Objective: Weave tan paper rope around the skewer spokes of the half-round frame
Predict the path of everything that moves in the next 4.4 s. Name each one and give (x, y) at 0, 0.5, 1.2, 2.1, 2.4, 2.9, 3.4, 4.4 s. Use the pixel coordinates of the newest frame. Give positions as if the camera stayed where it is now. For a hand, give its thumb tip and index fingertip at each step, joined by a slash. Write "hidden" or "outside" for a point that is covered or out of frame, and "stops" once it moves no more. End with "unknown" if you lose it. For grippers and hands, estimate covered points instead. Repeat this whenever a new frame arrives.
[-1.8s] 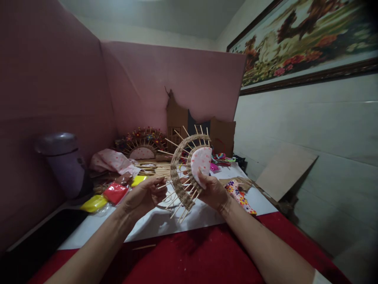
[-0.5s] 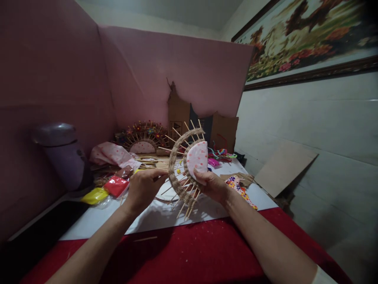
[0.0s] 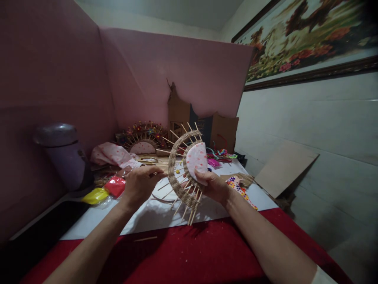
half-round woven frame with skewer spokes and pink dotted center: (187, 166) (189, 168) (187, 171) (184, 173) (182, 174) (182, 178) (184, 179) (181, 185)
left hand: (166, 175)/(165, 174) (167, 171)/(163, 176) (168, 173)/(163, 178) (166, 174)/(164, 179) (163, 174)/(164, 175) (157, 170)/(153, 170) (161, 171)/(158, 172) (150, 164)/(144, 169)
right hand: (194, 171)/(186, 176) (198, 169)/(189, 177) (199, 173)/(188, 182) (194, 177)/(186, 187) (193, 179)/(186, 189) (198, 181)/(188, 190) (202, 181)/(188, 193) (202, 191)/(186, 187)

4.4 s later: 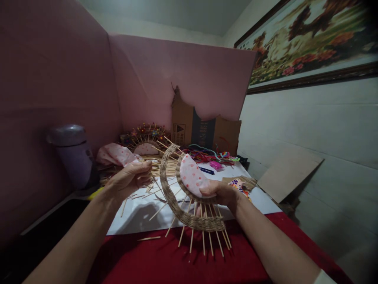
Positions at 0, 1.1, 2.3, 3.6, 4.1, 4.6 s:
half-round woven frame with skewer spokes and pink dotted center: (184, 186) (184, 181) (184, 190) (180, 198) stops
left hand: (155, 164)/(149, 169) (162, 170)/(163, 173) (157, 167)/(154, 166) (141, 158)/(143, 166) (148, 161)/(148, 164) (156, 166)/(153, 169)
right hand: (205, 193)/(189, 188) (199, 184)/(190, 188) (210, 197)/(187, 189) (206, 207)/(185, 195) (205, 204)/(185, 194) (204, 205)/(185, 197)

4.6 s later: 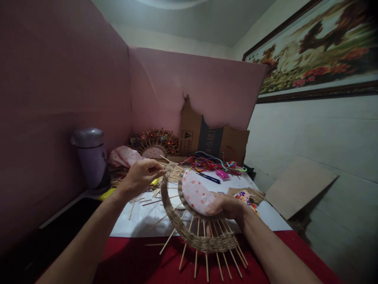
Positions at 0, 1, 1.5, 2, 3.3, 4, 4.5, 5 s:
half-round woven frame with skewer spokes and pink dotted center: (188, 204) (189, 198) (187, 200) (186, 200) (197, 173) (186, 185) (186, 184) (184, 189)
left hand: (166, 171)/(163, 174) (167, 147)/(153, 153) (161, 160)/(163, 155) (167, 162)/(166, 161) (189, 189)/(190, 188) (168, 178)/(172, 168) (168, 178)/(171, 168) (164, 171)/(165, 166)
right hand: (212, 215)/(193, 204) (226, 225)/(197, 212) (222, 225)/(197, 216) (218, 222)/(195, 212) (205, 180)/(198, 179) (196, 192)/(188, 187) (196, 193)/(189, 189) (195, 196)/(188, 194)

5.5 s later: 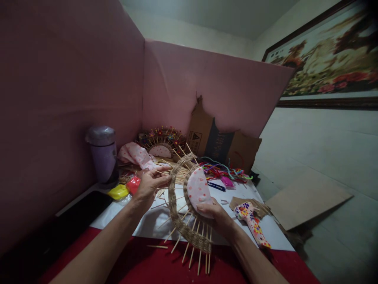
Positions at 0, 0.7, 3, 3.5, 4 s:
half-round woven frame with skewer spokes and pink dotted center: (188, 198) (188, 198) (197, 187) (211, 182) (222, 179)
left hand: (173, 176)/(170, 169) (174, 173)/(168, 166) (158, 165)/(156, 166) (167, 176)/(164, 173) (201, 210)/(199, 223)
right hand: (199, 207)/(191, 201) (198, 207)/(189, 200) (204, 195)/(202, 192) (219, 184)/(212, 183) (231, 185)/(220, 182)

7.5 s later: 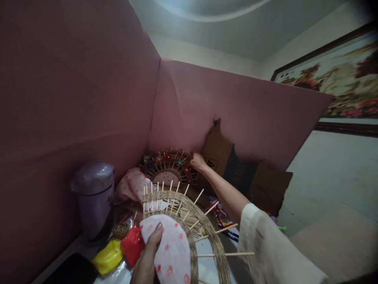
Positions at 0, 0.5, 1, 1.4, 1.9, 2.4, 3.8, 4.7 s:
half-round woven frame with skewer spokes and pink dotted center: (180, 237) (186, 238) (184, 237) (185, 238) (185, 240) (183, 238) (197, 259) (213, 247)
left hand: (161, 225)/(164, 224) (160, 224)/(162, 215) (152, 232)/(162, 220) (151, 229)/(161, 217) (162, 220)/(169, 220) (173, 231)/(179, 232) (184, 245)/(191, 244) (196, 233)/(201, 225)
right hand: (187, 156)/(187, 154) (183, 158)/(185, 156) (183, 155)/(184, 153) (184, 158)/(185, 156) (184, 156)/(184, 154) (184, 156)/(186, 154) (275, 236)/(251, 246) outside

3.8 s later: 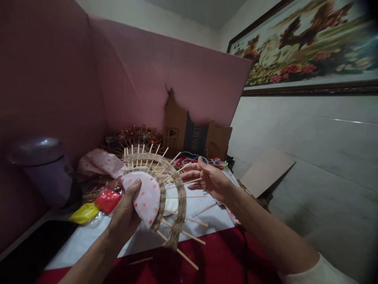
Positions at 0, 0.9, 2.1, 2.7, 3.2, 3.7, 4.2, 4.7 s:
half-round woven frame with skewer spokes and pink dotted center: (154, 189) (164, 179) (156, 170) (155, 170) (146, 169) (137, 175) (132, 174) (128, 170)
left hand: (143, 184)/(148, 182) (154, 177)/(158, 173) (146, 174)/(160, 176) (141, 173)/(156, 171) (160, 180)/(159, 178) (167, 185)/(167, 174) (162, 181)/(162, 171) (159, 179)/(160, 167)
right hand: (198, 158)/(186, 169) (180, 194)/(175, 196) (193, 187)/(190, 191) (192, 193)/(187, 193) (191, 189)/(184, 196) (187, 191)/(182, 201) (187, 191)/(181, 200) (183, 200)/(180, 203)

